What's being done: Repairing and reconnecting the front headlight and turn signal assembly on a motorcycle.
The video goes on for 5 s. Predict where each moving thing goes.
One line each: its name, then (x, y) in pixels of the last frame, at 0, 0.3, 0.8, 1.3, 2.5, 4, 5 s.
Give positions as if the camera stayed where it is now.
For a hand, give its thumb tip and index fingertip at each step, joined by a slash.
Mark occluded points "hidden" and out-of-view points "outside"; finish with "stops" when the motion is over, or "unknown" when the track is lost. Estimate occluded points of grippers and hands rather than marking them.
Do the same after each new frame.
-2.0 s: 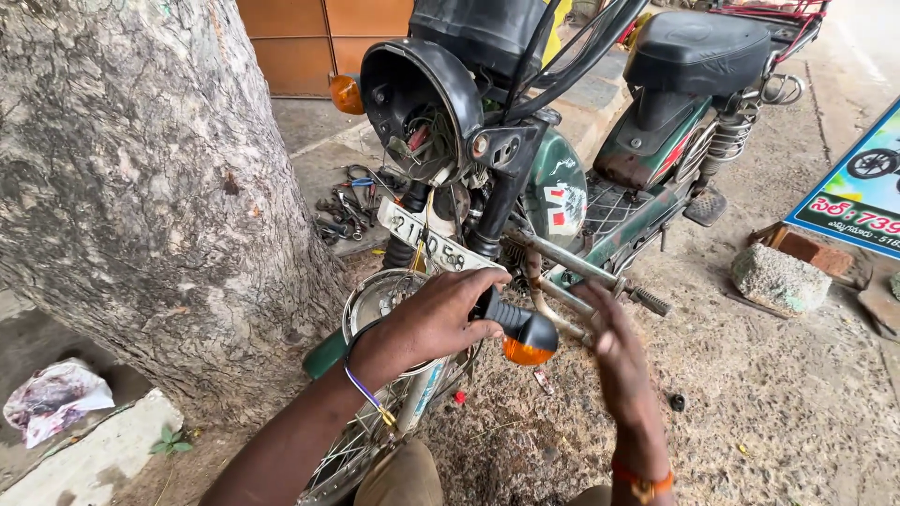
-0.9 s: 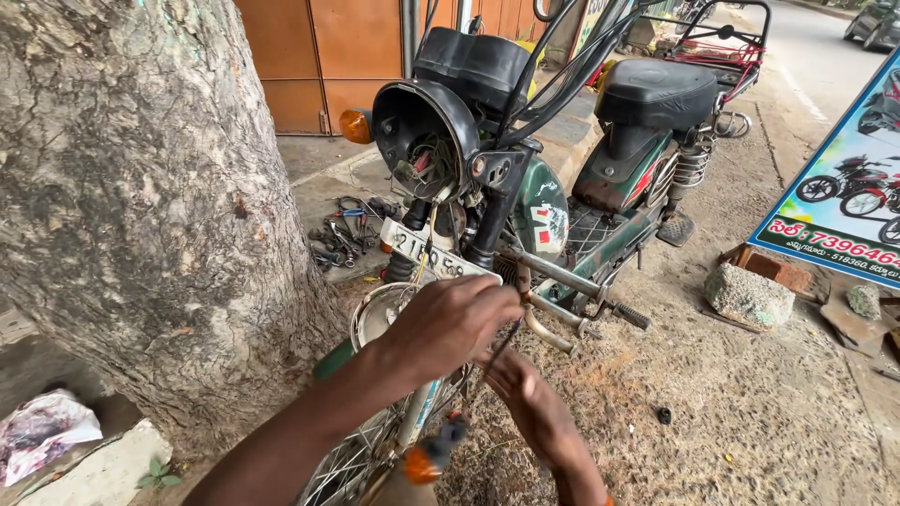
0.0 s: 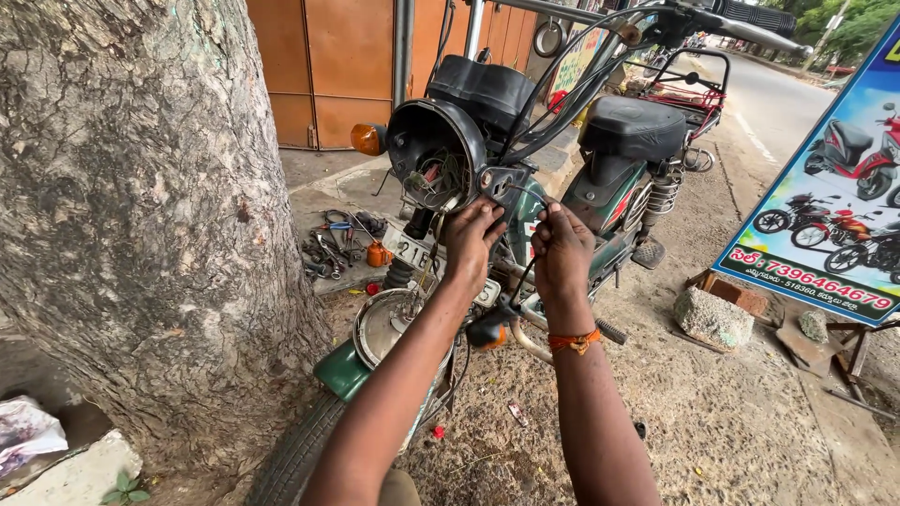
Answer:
black turn signal with amber lens and wires: (491, 330) (508, 362) (508, 326) (483, 317) (508, 327) (509, 332) (517, 229)
left hand: (486, 209)/(494, 202) (491, 212)/(496, 206) (483, 202)/(489, 200) (481, 193)/(479, 195) (469, 200)/(467, 191) (452, 206)/(456, 199) (309, 186)/(307, 177)
right hand: (557, 206)/(546, 204) (553, 209)/(543, 209) (531, 200)/(526, 198) (505, 235)/(502, 243) (521, 231)/(524, 216) (517, 293)/(527, 280) (510, 244)/(533, 212)

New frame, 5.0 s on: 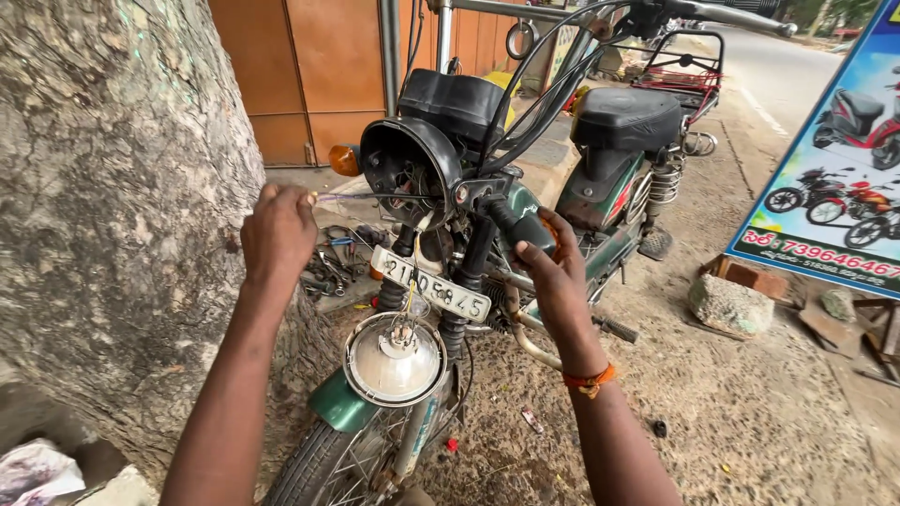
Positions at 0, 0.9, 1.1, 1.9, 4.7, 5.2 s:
black turn signal with amber lens and wires: (523, 231) (513, 233) (514, 225) (489, 222) hidden hidden
left hand: (304, 202)/(301, 194) (312, 212)/(307, 210) (321, 220)/(315, 211) (481, 226)/(451, 198) unknown
right hand: (519, 248)/(539, 211) (538, 222)/(528, 205) (528, 224)/(523, 206) (540, 205)/(509, 204) (534, 443)/(530, 432) outside

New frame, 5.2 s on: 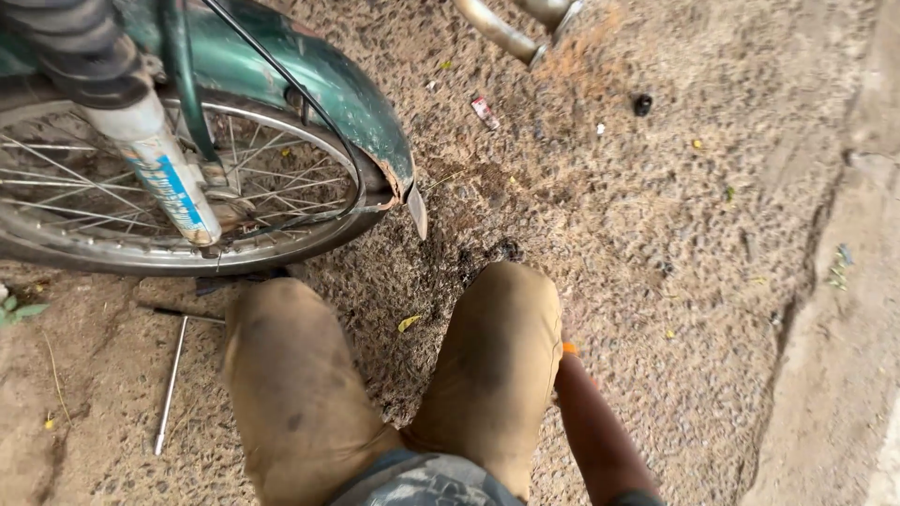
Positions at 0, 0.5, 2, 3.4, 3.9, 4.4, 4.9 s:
green-handled screwdriver: hidden (574, 433) (607, 451) outside outside outside outside
right hand: (550, 293)/(546, 285) (533, 284)/(527, 277) (591, 443)/(600, 452) outside outside outside outside

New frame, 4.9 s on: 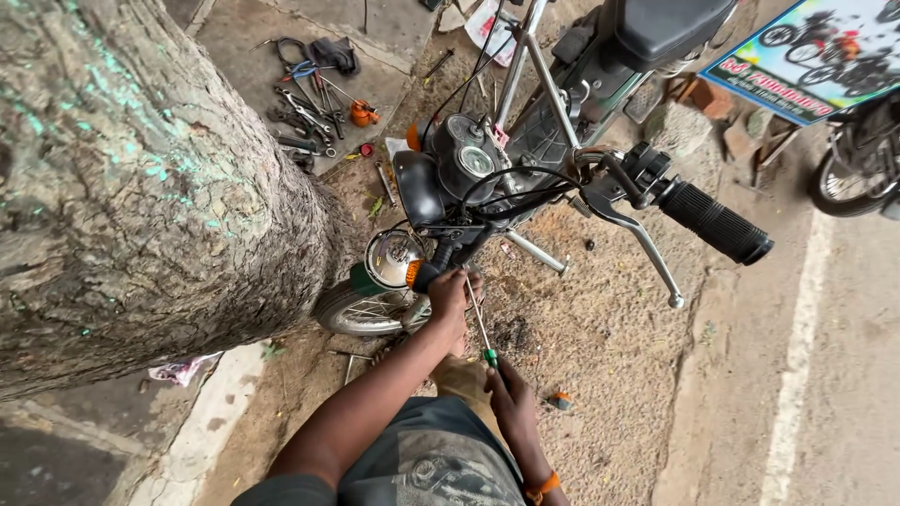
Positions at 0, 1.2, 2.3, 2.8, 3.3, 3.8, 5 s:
black turn signal with amber lens and wires: (425, 274) (422, 269) (425, 262) (447, 240) (451, 238) (452, 238) (447, 261)
green-handled screwdriver: (488, 350) (475, 307) (487, 243) (486, 244) (486, 248) (484, 243) (485, 301)
left hand: (465, 274)/(472, 270) (457, 249)/(467, 256) (463, 249)/(463, 266) (456, 252)/(447, 237) (460, 252)/(442, 223) (463, 249)/(445, 227) (450, 231)/(452, 235)
right hand: (492, 371)/(495, 357) (476, 324)/(470, 313) (469, 242)/(470, 239) (471, 244)/(473, 239) (469, 237)/(476, 232) (470, 232)/(474, 224) (487, 316)/(493, 300)

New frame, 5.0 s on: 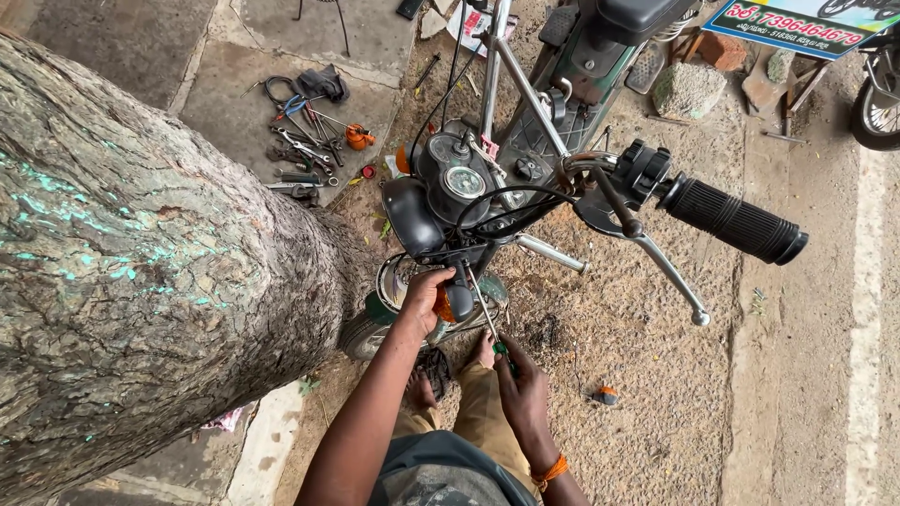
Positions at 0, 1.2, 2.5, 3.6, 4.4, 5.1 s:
green-handled screwdriver: (496, 342) (487, 341) (484, 356) (500, 346) (512, 348) (494, 344)
left hand: (452, 268)/(455, 272) (448, 279)/(452, 279) (440, 309)/(448, 309) (454, 307)/(458, 308) (470, 281)/(470, 288) (463, 282)/(464, 284)
right hand: (500, 358)/(505, 339) (490, 352)/(493, 335) (485, 349)/(482, 357) (509, 346)/(500, 355) (518, 348)/(508, 357) (490, 356)/(491, 354)

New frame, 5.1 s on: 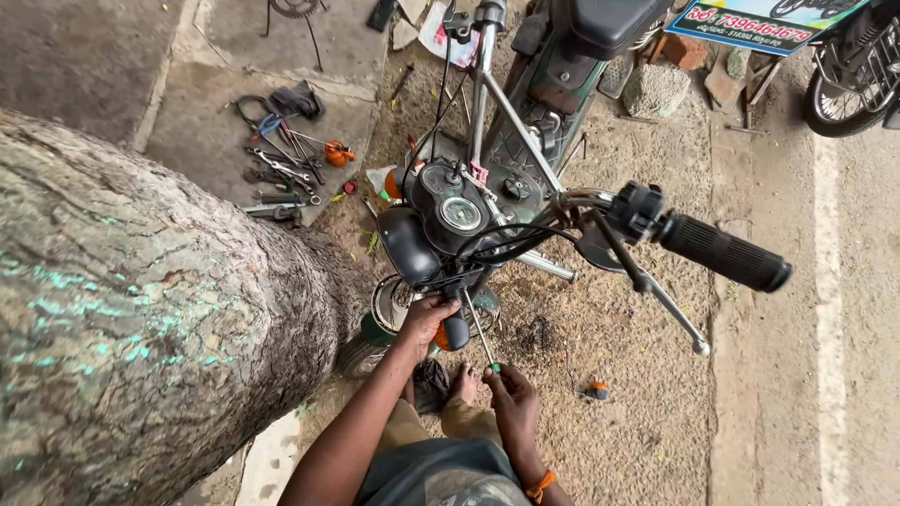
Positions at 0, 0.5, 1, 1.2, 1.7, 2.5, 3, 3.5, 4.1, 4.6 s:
left hand: (458, 304)/(459, 305) (456, 302)/(457, 306) (451, 294)/(453, 294) (451, 293)/(453, 295) (453, 295)/(456, 297) (454, 294)/(457, 298) (447, 353)/(464, 356) (491, 351)/(496, 353) (502, 364)/(499, 358) (496, 359)/(494, 357)
right hand: (489, 375)/(489, 372) (493, 364)/(487, 372) (495, 362)/(481, 372) (492, 361)/(483, 371) (488, 372)/(487, 376) (491, 363)/(484, 378) (493, 359)/(486, 372) (517, 408)/(510, 396) (523, 403)/(505, 395) (523, 399)/(514, 387)

